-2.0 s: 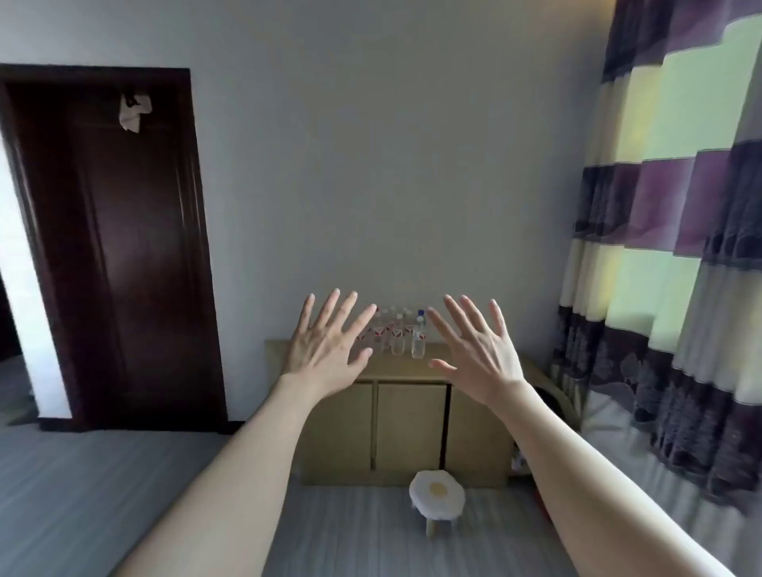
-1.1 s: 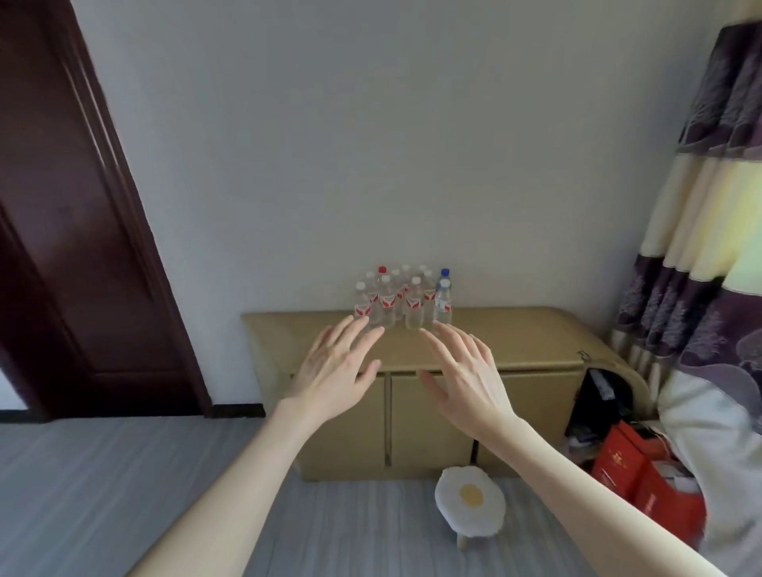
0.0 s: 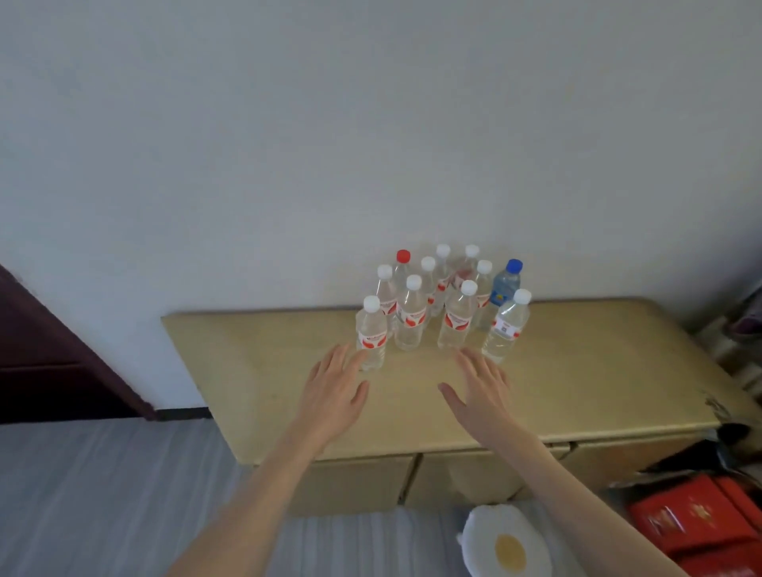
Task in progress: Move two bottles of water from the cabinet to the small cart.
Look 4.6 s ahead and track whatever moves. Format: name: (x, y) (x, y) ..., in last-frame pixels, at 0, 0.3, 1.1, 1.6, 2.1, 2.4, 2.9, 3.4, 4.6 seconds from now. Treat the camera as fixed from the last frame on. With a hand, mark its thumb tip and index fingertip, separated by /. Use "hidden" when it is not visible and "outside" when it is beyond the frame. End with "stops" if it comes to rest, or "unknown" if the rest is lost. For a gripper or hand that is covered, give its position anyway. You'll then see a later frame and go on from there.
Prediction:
white-capped water bottle with red label: (371, 335) (371, 335) (373, 327) (385, 350) (499, 507) outside hidden hidden hidden
white-capped water bottle with red label: (411, 314) (411, 314) (410, 317) (445, 377) outside outside hidden hidden hidden
left hand: (364, 380)/(362, 348) (365, 345)/(368, 319) (380, 314)/(374, 301) (400, 336)/(390, 327) (524, 514)/(530, 493) outside unknown
right hand: (441, 380)/(452, 342) (428, 341)/(435, 314) (404, 295)/(414, 286) (442, 344)/(460, 343) outside outside unknown

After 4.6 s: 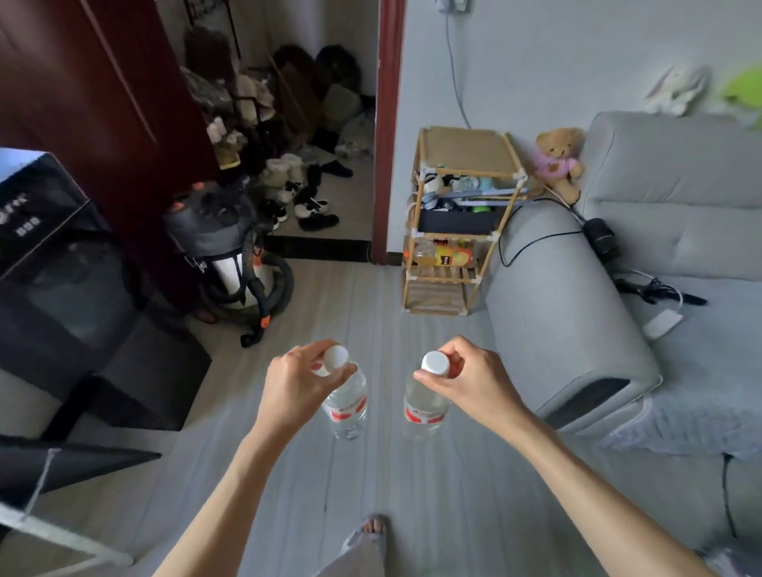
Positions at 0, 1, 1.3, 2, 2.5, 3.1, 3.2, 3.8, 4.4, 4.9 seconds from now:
white-capped water bottle with red label: (343, 395) (455, 129) (452, 102) (456, 83) (461, 83) (460, 82) (460, 84) (460, 86) (455, 93) (452, 104)
white-capped water bottle with red label: (426, 397) (491, 119) (484, 95) (476, 75) (479, 74) (479, 77) (478, 78) (477, 83) (476, 89) (473, 102)
left hand: (352, 367)/(343, 357) (456, 121)/(456, 109) (457, 89)/(452, 87) (462, 75)/(459, 73) (467, 75)/(463, 67) (465, 72)/(460, 66) (462, 75)/(461, 67) (460, 78)/(458, 69) (461, 101)/(445, 90) (454, 115)/(446, 109)
right hand: (415, 374)/(439, 365) (485, 113)/(495, 115) (479, 86)/(488, 92) (472, 72)/(479, 74) (474, 68)/(481, 70) (475, 74)/(480, 72) (477, 75)/(477, 69) (475, 87)/(478, 82) (470, 105)/(478, 96) (465, 120)/(470, 116)

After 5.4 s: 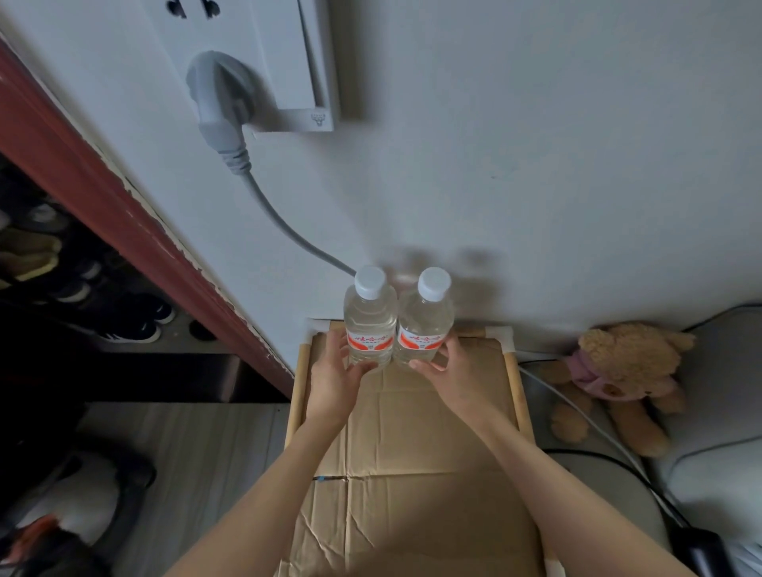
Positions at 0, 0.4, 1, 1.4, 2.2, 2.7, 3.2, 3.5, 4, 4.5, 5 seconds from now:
left hand: (374, 359)/(356, 330) (372, 359)/(354, 329) (359, 393)/(343, 353) (281, 567)/(262, 535) unknown
right hand: (407, 361)/(423, 321) (408, 362)/(422, 328) (414, 392)/(438, 346) (348, 513)/(342, 449) unknown

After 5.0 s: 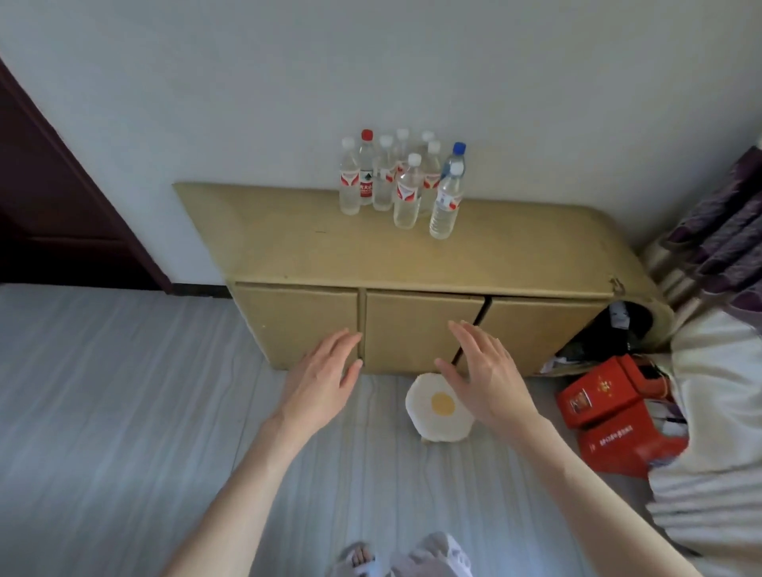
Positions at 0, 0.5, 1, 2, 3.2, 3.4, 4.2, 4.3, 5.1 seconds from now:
white-capped water bottle with red label: (407, 193) (407, 193) (407, 193) (412, 195) outside outside hidden hidden hidden
white-capped water bottle with red label: (446, 202) (446, 202) (446, 202) (453, 213) outside outside hidden hidden hidden
left hand: (358, 358)/(357, 329) (369, 228)/(363, 222) (403, 176)/(408, 163) (424, 166)/(422, 162) outside outside unknown
right hand: (439, 360)/(453, 321) (437, 222)/(448, 204) (452, 180)/(463, 168) (457, 186)/(467, 186) outside unknown

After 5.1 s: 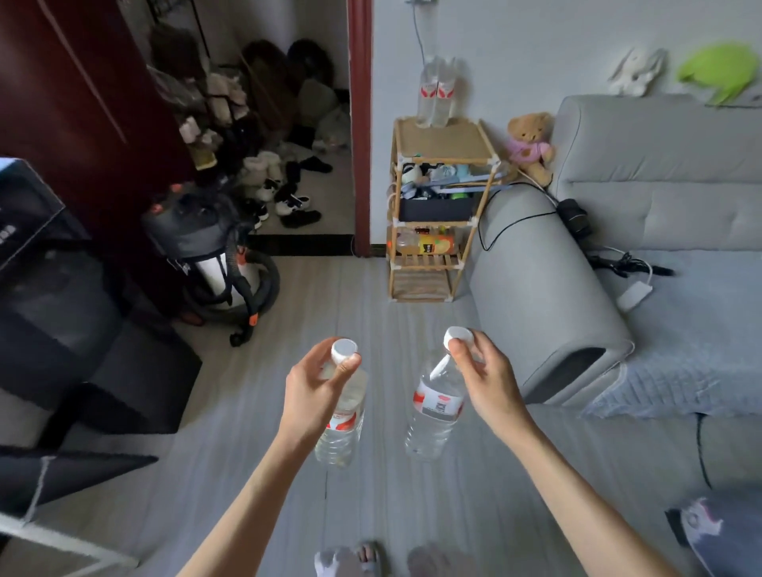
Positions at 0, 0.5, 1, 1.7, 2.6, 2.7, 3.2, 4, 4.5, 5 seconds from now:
white-capped water bottle with red label: (342, 407) (400, 221) (422, 129) (430, 89) (439, 81) stops
white-capped water bottle with red label: (438, 396) (462, 205) (464, 125) (466, 77) (471, 70) (470, 69) (468, 76) (466, 77) (465, 75) (464, 83)
left hand: (359, 356)/(357, 353) (407, 184)/(399, 187) (426, 94)/(419, 98) (435, 71)/(429, 66) (438, 65)/(441, 56) (437, 67)/(441, 57) (437, 67)/(437, 58) (439, 69)/(438, 61) (442, 69)/(437, 63) (446, 77)/(431, 69)
right hand: (448, 341)/(445, 342) (464, 187)/(462, 187) (466, 113)/(466, 119) (469, 73)/(469, 74) (474, 71)/(470, 62) (471, 70)/(472, 63) (469, 77)/(471, 71) (465, 80)/(468, 74) (464, 75)/(469, 72) (461, 94)/(467, 78)

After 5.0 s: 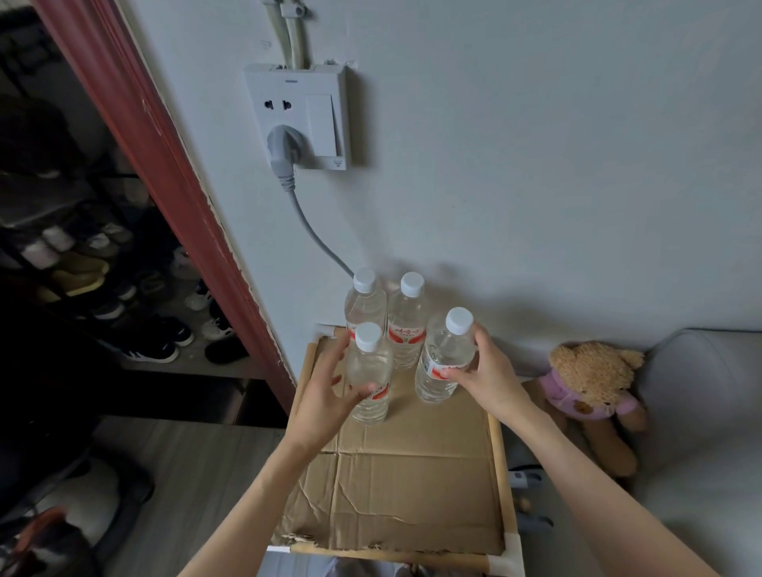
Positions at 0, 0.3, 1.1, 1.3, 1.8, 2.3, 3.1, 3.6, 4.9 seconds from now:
white-capped water bottle with red label: (369, 375) (367, 374) (358, 363) (360, 361) (361, 362) (361, 357) (366, 358) (365, 359) hidden
white-capped water bottle with red label: (444, 359) (447, 340) (446, 330) (447, 324) (446, 324) (447, 323) (447, 323) (447, 323) hidden
left hand: (386, 379)/(358, 326) (380, 411)/(356, 371) (368, 398)/(360, 375) (369, 393)/(364, 372) (371, 391)/(359, 368) (354, 368)/(355, 350) (354, 370)/(358, 352) (343, 412)/(327, 378) unknown
right hand: (439, 368)/(460, 317) (438, 350)/(463, 306) (428, 362)/(443, 337) (429, 355)/(444, 332) (429, 355)/(445, 331) (387, 375)/(390, 368) (379, 370)/(382, 360) (382, 411)/(394, 379) unknown

